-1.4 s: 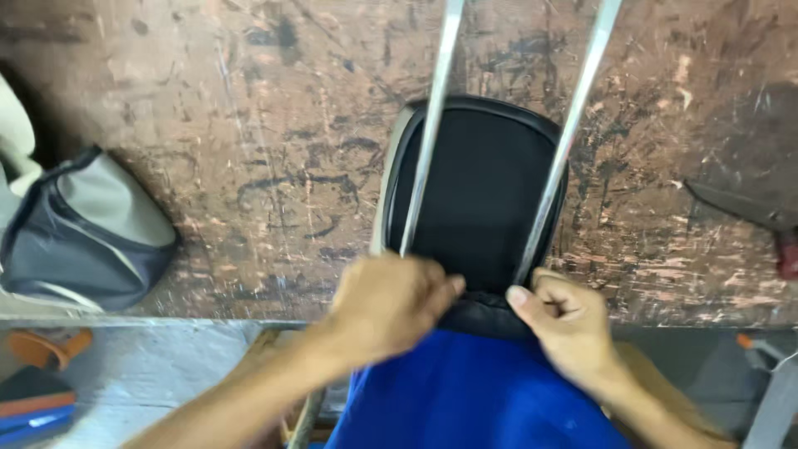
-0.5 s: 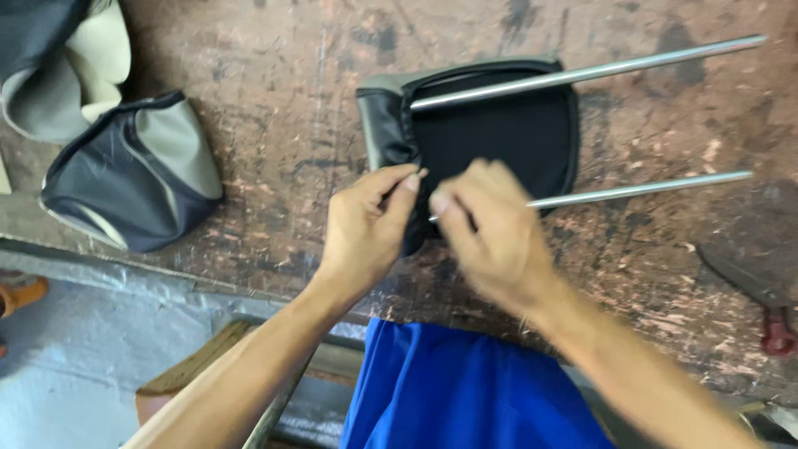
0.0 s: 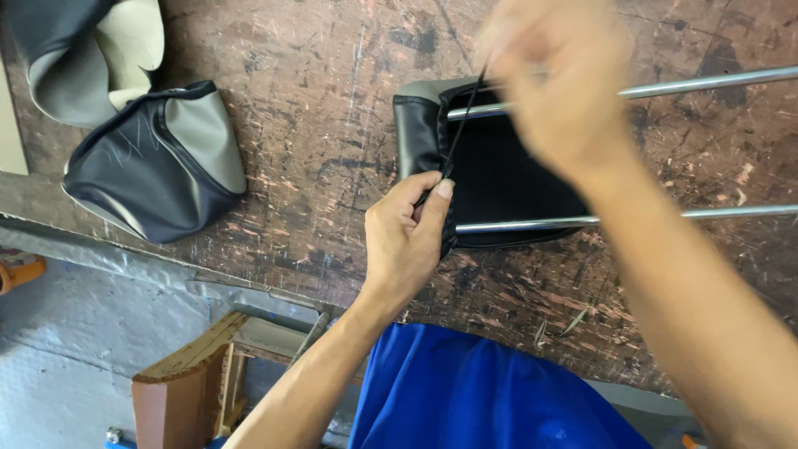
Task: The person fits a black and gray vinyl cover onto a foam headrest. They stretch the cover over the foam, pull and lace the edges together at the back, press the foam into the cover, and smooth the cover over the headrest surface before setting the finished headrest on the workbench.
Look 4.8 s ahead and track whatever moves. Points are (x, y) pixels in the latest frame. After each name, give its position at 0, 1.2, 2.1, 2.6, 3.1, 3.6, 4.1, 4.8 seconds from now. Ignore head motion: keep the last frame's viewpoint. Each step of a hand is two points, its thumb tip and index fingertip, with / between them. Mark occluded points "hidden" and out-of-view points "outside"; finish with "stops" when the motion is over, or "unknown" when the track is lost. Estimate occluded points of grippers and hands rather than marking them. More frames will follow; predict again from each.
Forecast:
black and gray covered headrest with metal posts: (493, 162) (517, 157) (519, 155) (518, 159) (515, 160) (510, 160) stops
left hand: (447, 185)/(443, 177) (460, 190)/(457, 187) (458, 179)/(454, 167) (451, 183)/(456, 186) (452, 182)/(453, 186) (455, 181)/(457, 181) (456, 177)/(457, 179) (435, 166)/(418, 149)
right hand: (495, 50)/(497, 60) (481, 181)/(462, 166) (464, 173)/(467, 160) (482, 183)/(490, 170) (464, 208)/(477, 204) (467, 195)/(478, 193) (478, 198)/(488, 198) (504, 217)/(511, 214)

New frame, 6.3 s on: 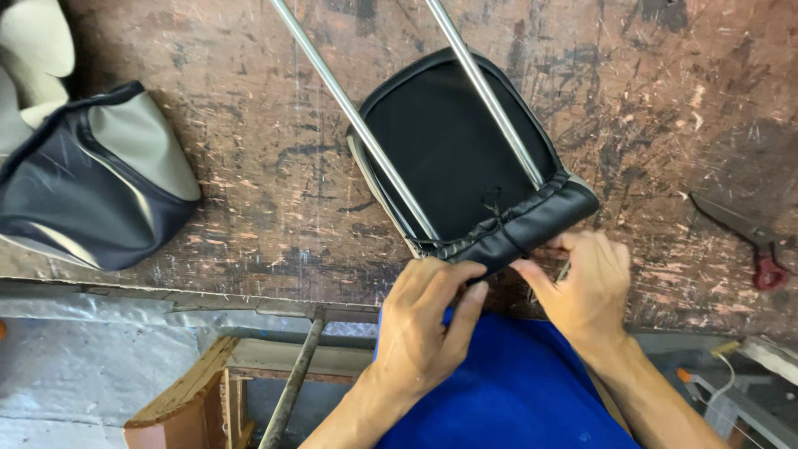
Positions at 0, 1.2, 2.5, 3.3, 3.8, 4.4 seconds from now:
left hand: (477, 286)/(475, 270) (466, 203)/(486, 198) (491, 208)/(483, 211) (484, 171)/(480, 158) (508, 204)/(491, 216) (495, 215)/(479, 225)
right hand: (518, 260)/(552, 245) (508, 250)/(515, 236) (504, 255)/(507, 238) (597, 293)/(588, 273) (522, 250)/(542, 213) (510, 219)/(516, 210)

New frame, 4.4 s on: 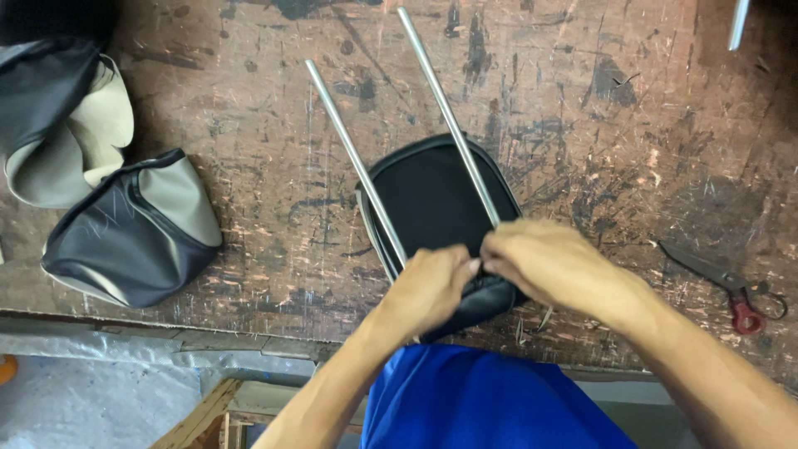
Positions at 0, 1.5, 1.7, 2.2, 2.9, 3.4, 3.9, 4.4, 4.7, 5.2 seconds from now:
black and gray covered headrest with metal posts: (443, 232) (455, 286) stops
left hand: (476, 265)/(464, 274) (506, 390)/(479, 365) (504, 386)/(489, 359) (510, 390)/(482, 351) (499, 393)/(472, 356) (498, 387)/(474, 358) (498, 381)/(464, 340) (488, 382)/(475, 324) (491, 384)/(475, 323) (504, 389)/(475, 344)
right hand: (488, 269)/(493, 262) (513, 347)/(490, 338) (544, 361)/(521, 337) (508, 347)/(493, 332) (504, 387)/(489, 368) (506, 341)/(495, 337) (492, 356)/(485, 356) (501, 342)/(492, 326) (508, 368)/(495, 357) (514, 368)/(486, 352)

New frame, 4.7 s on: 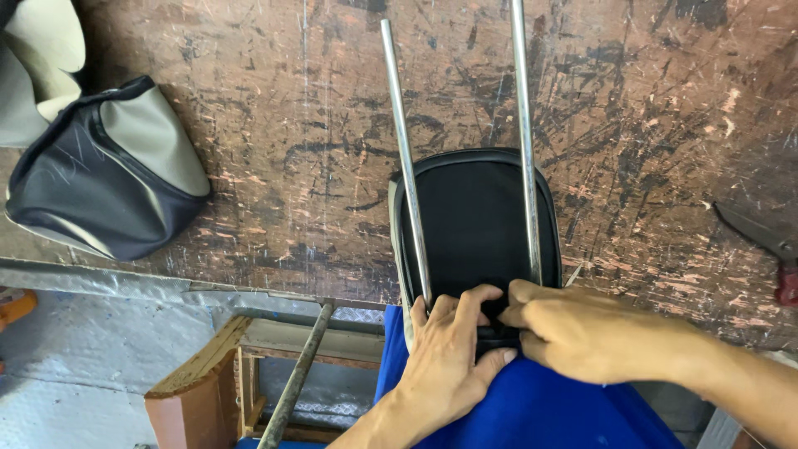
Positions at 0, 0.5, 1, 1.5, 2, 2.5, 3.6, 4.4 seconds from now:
black and gray covered headrest with metal posts: (475, 247) (475, 246) (475, 248) (475, 244) (473, 245) (474, 248) (474, 250) (668, 268)
left hand: (508, 357)/(494, 291) (523, 363)/(492, 313) (522, 366)/(489, 318) (519, 361)/(480, 320) (515, 357)/(472, 327) (499, 361)/(469, 317) (468, 353)/(441, 316) (327, 359)/(428, 179)
right hand: (528, 340)/(512, 325) (534, 340)/(502, 320) (522, 327)/(512, 307) (494, 324)/(500, 320) (486, 317)/(491, 303) (480, 374)/(482, 316) (501, 369)/(512, 310) outside

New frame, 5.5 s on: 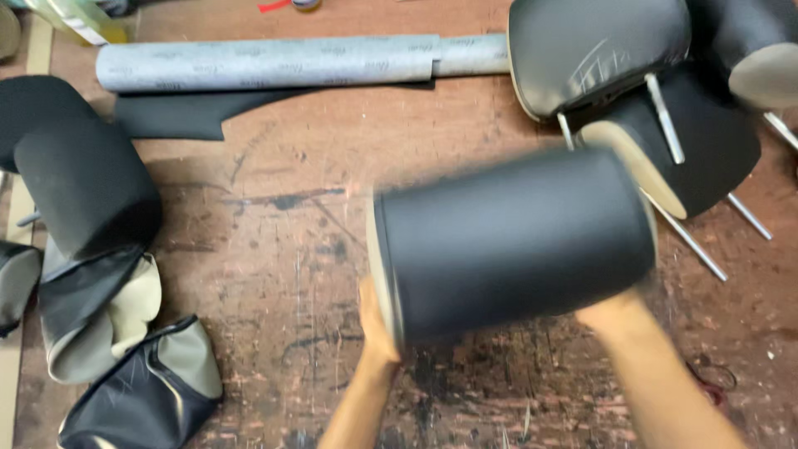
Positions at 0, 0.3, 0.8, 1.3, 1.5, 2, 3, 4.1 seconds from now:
black and gray covered headrest with metal posts: (511, 243) (473, 246) (454, 298) (454, 296) (454, 295) (448, 295) stops
left hand: (372, 254)/(402, 242) (378, 237)/(419, 234) (378, 288)/(409, 296) (384, 295)/(395, 300) (386, 294)/(394, 293) (381, 326)/(396, 316) (383, 338)/(388, 332) (375, 341)/(378, 323)
right hand: (582, 220)/(551, 199) (570, 199)/(523, 211) (498, 266)/(481, 274) (501, 245)/(483, 271) (502, 244)/(503, 269) (518, 261)/(489, 275) (530, 303)/(491, 304) (553, 305)/(529, 292)

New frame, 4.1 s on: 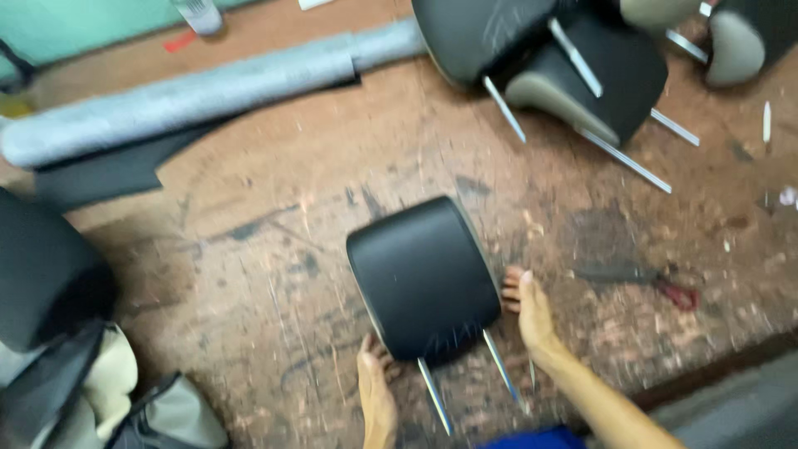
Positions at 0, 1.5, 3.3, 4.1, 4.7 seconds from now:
black and gray covered headrest with metal posts: (424, 279) (501, 111) hidden hidden (462, 13)
black and gray vinyl cover with chalk marks: (165, 419) (165, 419) (165, 419) outside (399, 272)
black and gray vinyl cover with cream lining: (62, 389) (62, 389) (62, 389) (169, 370) (145, 353)
left hand: (367, 343)/(368, 326) (425, 277)/(388, 242) (59, 431)/outside (206, 399)/(223, 395) (264, 399)/(236, 387)
right hand: (524, 258)/(502, 253) (575, 157)/(553, 167) (341, 176)/(355, 159) (282, 415)/(274, 390) (452, 269)/(459, 236)

